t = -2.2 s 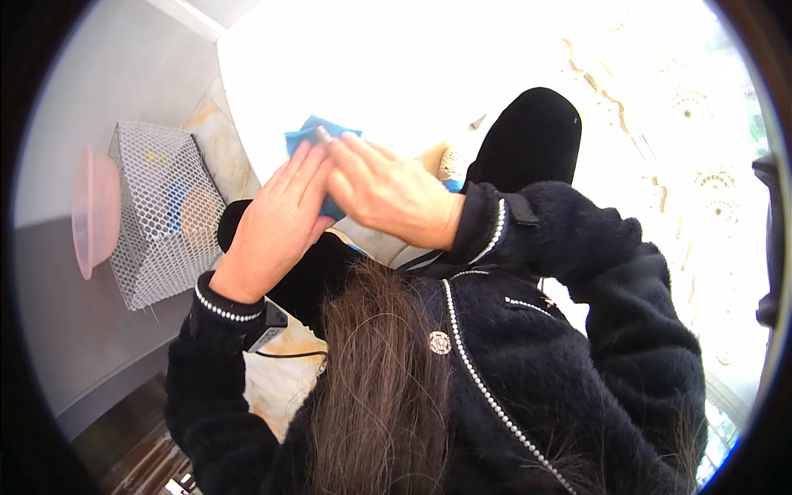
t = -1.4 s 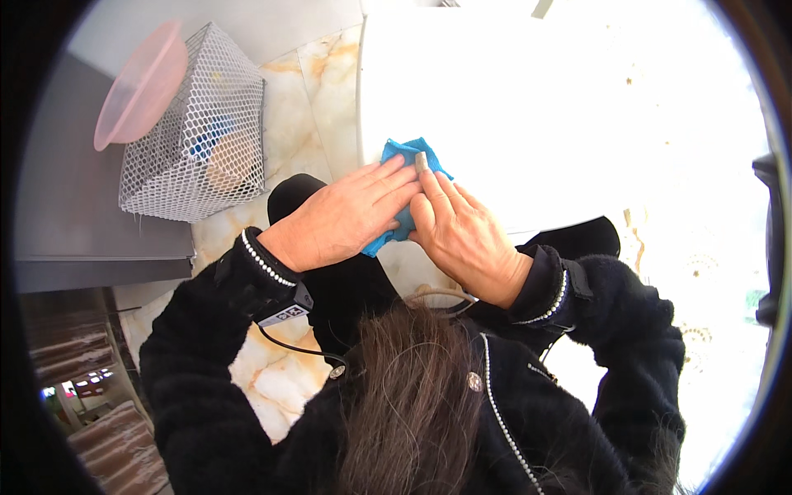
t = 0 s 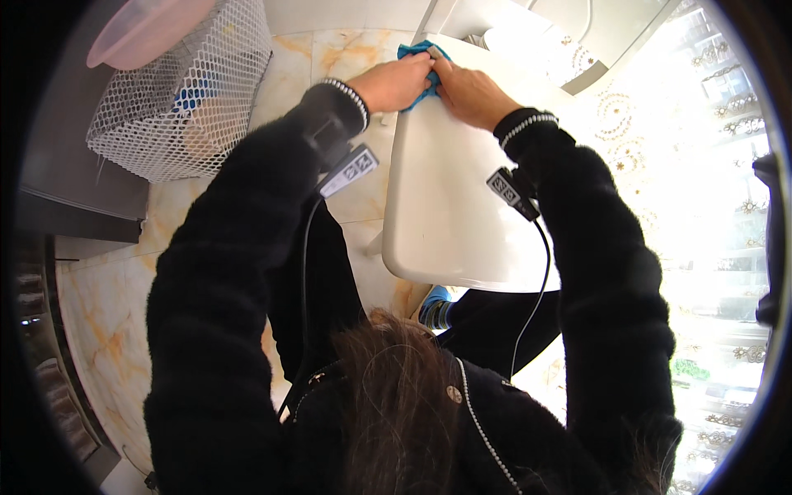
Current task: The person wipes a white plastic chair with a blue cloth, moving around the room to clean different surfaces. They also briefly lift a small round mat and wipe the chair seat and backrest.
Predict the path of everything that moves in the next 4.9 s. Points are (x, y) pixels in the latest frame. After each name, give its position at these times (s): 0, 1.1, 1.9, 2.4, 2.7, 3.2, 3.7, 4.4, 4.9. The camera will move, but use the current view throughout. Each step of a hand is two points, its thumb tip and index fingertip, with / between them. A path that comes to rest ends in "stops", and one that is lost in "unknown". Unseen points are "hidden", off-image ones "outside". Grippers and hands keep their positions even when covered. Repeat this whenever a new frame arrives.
blue cloth: (424, 68) (419, 63) (415, 84) (412, 202) (413, 189) (437, 73) (444, 37) (482, 130) (490, 129)
left hand: (426, 85)/(426, 76) (425, 74)/(427, 50) (416, 86)/(413, 63) (402, 234)/(395, 171) (407, 225)/(405, 166) (439, 101)/(438, 80) (443, 55)/(445, 44) (466, 161)/(484, 127) (468, 158)/(490, 126)
right hand: (445, 84)/(445, 77) (417, 91)/(428, 50) (404, 118)/(417, 65) (391, 273)/(407, 184) (399, 264)/(417, 174) (428, 115)/(445, 68) (440, 64)/(448, 35) (478, 185)/(495, 134) (488, 180)/(504, 134)

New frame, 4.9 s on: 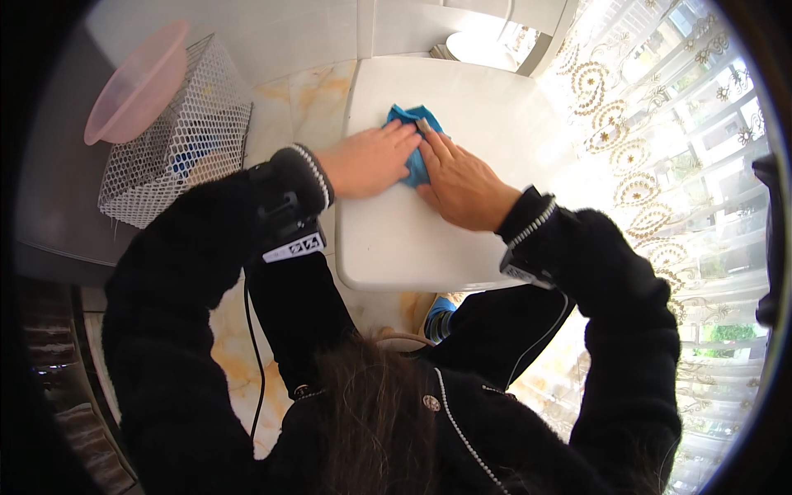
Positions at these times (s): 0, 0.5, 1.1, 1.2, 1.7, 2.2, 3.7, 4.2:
blue cloth: (413, 140) (402, 58) (460, 54) (474, 56) (535, 78) (565, 142) (485, 230) (591, 205)
left hand: (400, 173)/(416, 137) (395, 85)/(401, 72) (455, 70)/(459, 64) (472, 72)/(475, 66) (525, 96)/(530, 89) (548, 161)/(561, 148) (448, 257)/(486, 223) (569, 216)/(591, 202)
right hand: (422, 188)/(428, 140) (406, 89)/(414, 73) (467, 73)/(471, 61) (484, 75)/(486, 61) (536, 104)/(538, 91) (559, 178)/(572, 157) (461, 292)/(488, 231) (580, 241)/(600, 209)

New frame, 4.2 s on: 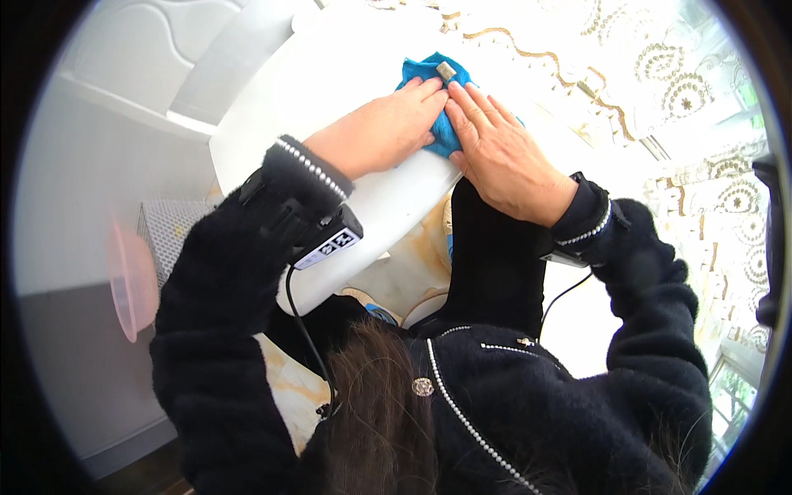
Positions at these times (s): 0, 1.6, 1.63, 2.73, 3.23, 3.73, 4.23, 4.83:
blue cloth: (441, 101) (346, 6) (346, 8) (236, 189) (222, 170) (224, 203) (81, 146) (96, 119)
left hand: (427, 137)/(444, 95) (348, 23)/(356, 9) (348, 29)/(356, 14) (249, 214)/(239, 188) (233, 193)/(229, 181) (209, 209)/(210, 197) (87, 157)/(91, 147) (101, 108)/(111, 102)
right hand: (461, 152)/(452, 97) (360, 26)/(358, 12) (362, 31)/(359, 14) (256, 233)/(242, 185) (245, 194)/(237, 170) (266, 231)/(245, 205) (376, 229)/(413, 263) (383, 216)/(396, 231)

